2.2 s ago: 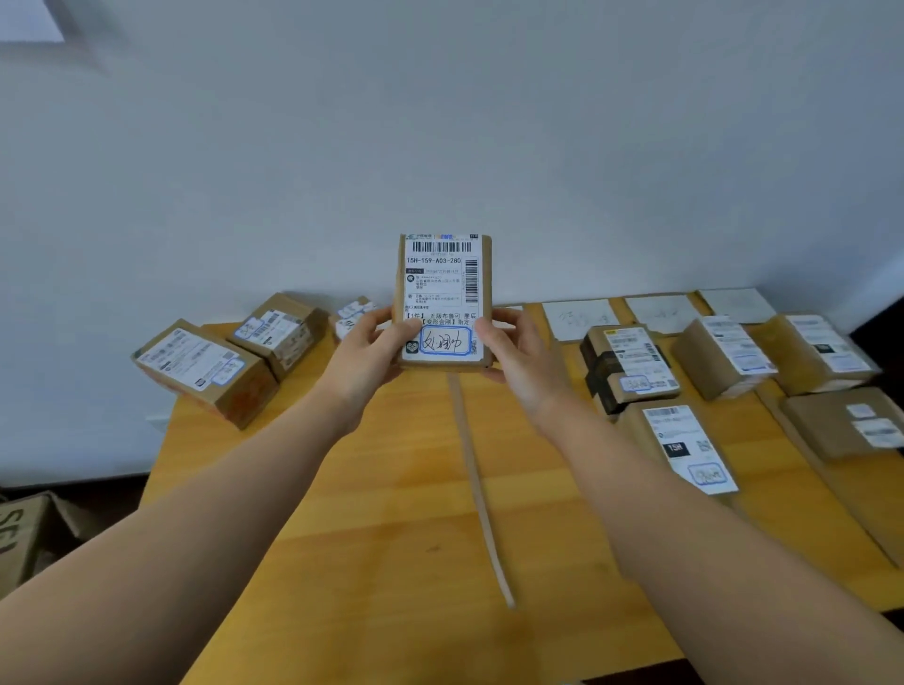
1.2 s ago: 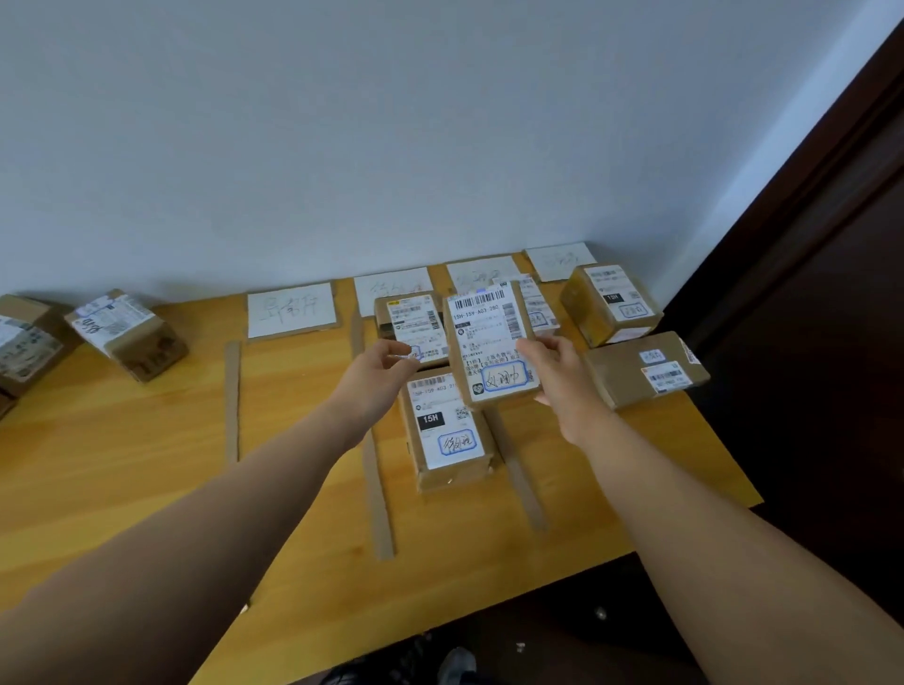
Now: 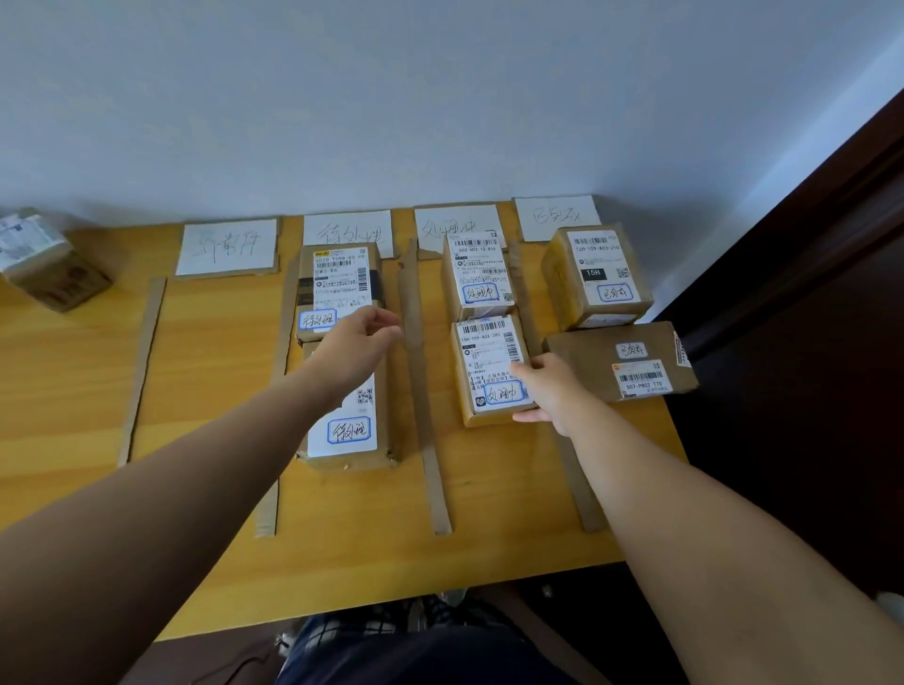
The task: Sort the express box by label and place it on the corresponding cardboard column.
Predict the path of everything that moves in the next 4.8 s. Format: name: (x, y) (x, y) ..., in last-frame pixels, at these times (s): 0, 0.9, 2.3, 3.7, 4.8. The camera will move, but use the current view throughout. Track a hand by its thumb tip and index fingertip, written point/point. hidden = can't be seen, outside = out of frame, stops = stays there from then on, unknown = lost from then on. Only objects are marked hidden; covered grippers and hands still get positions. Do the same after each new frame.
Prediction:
small cardboard box with black handwritten digits: (49, 261) (49, 261) (49, 261) outside (166, 317)
left hand: (397, 326)/(402, 319) (292, 331)/(299, 317) outside outside outside/(20, 271)
right hand: (512, 365)/(520, 368) (455, 328)/(460, 313) outside/(47, 212) outside (98, 333)/(184, 275)

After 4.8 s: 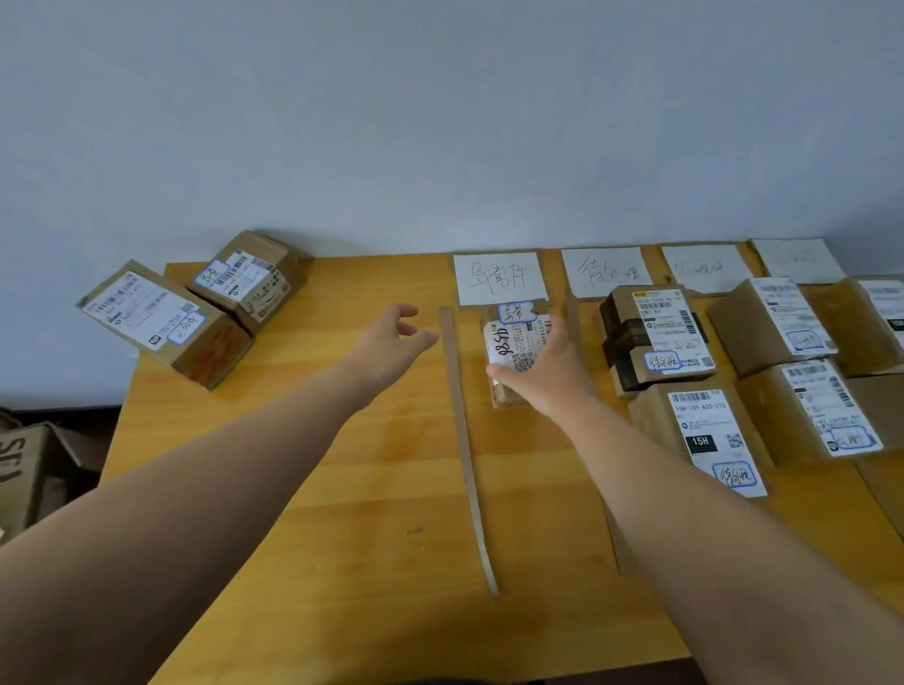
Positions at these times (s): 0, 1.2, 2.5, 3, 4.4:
long cardboard box with red-printed tape: (164, 323) (164, 323) (212, 349) (241, 372) (328, 216)
left hand: (437, 324)/(418, 307) (409, 305)/(389, 284) (191, 358)/(151, 316) (170, 383)/(117, 358) (247, 302)/(234, 250)
right hand: (486, 369)/(545, 314) (486, 321)/(535, 270) (185, 385)/(246, 322) (182, 443)/(258, 356) (298, 363)/(354, 265)

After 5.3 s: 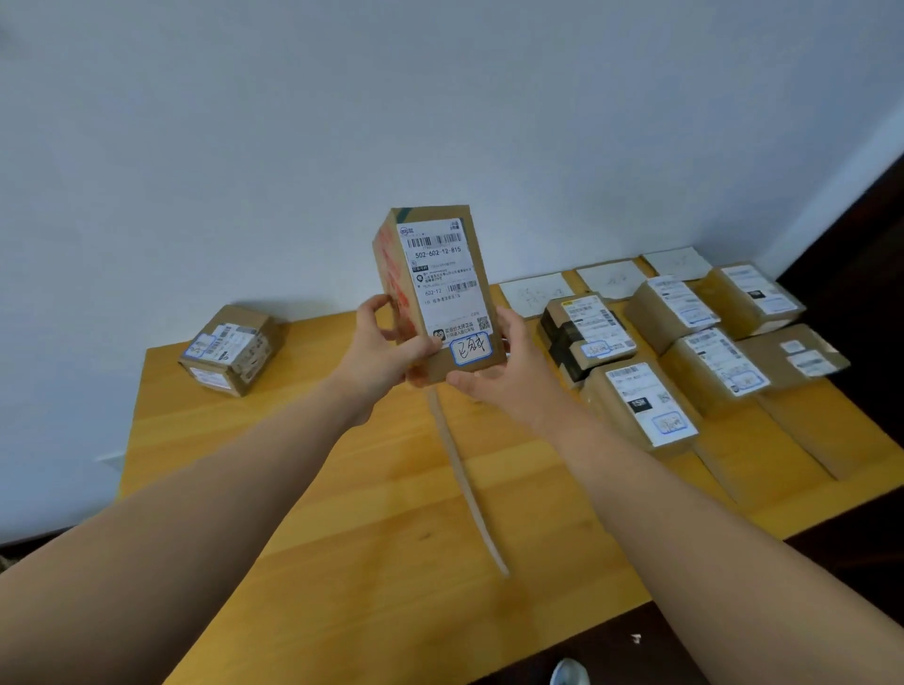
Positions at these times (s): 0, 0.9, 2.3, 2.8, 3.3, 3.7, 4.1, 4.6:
long cardboard box with red-printed tape: (439, 292) (715, 319) (813, 423) (823, 421) (819, 405) stops
left hand: (440, 338)/(391, 295) (754, 342)/(724, 331) (853, 380)/(832, 372) (849, 372)/(820, 360) (712, 356)/(687, 344) (486, 375)/(470, 364) (356, 356)/(345, 346) (259, 359)/(191, 347)
right hand: (445, 375)/(486, 307) (787, 378)/(833, 312) (896, 463)/outside (901, 414)/outside (781, 346)/(765, 327) (570, 354)/(559, 337) (443, 333)/(435, 323) (346, 344)/(343, 340)

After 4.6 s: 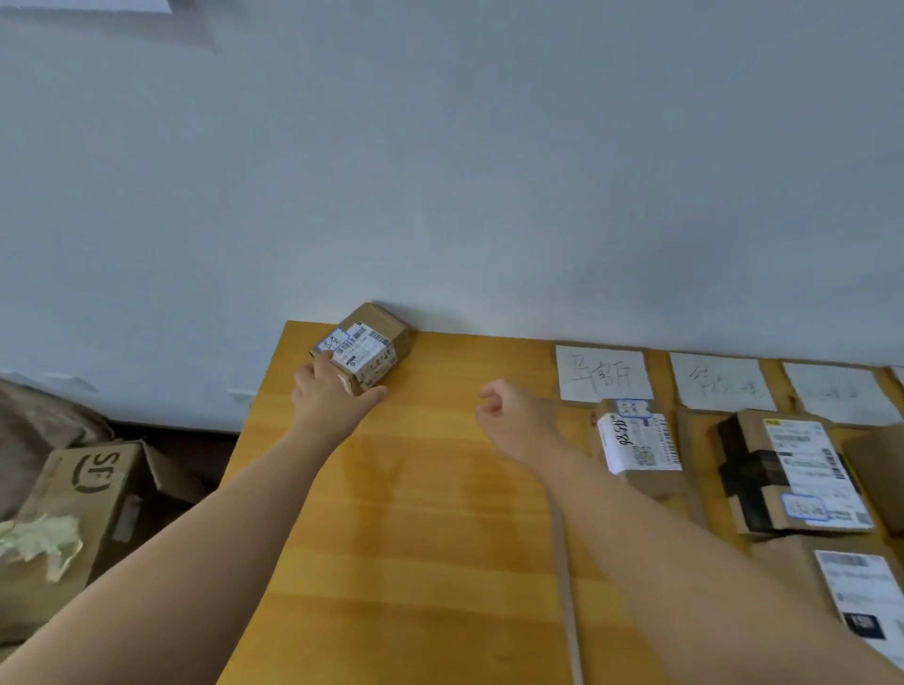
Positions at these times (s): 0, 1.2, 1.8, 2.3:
flat cardboard box with blue corner sticker: (363, 346) (564, 372) (631, 499) (638, 549)
left hand: (384, 386)/(324, 350) (533, 383)/(495, 321) (627, 531)/(580, 461) (627, 567)/(595, 536)
right hand: (481, 402)/(477, 390) (612, 399)/(613, 372) (719, 566)/(716, 508) (694, 592)/(701, 558)

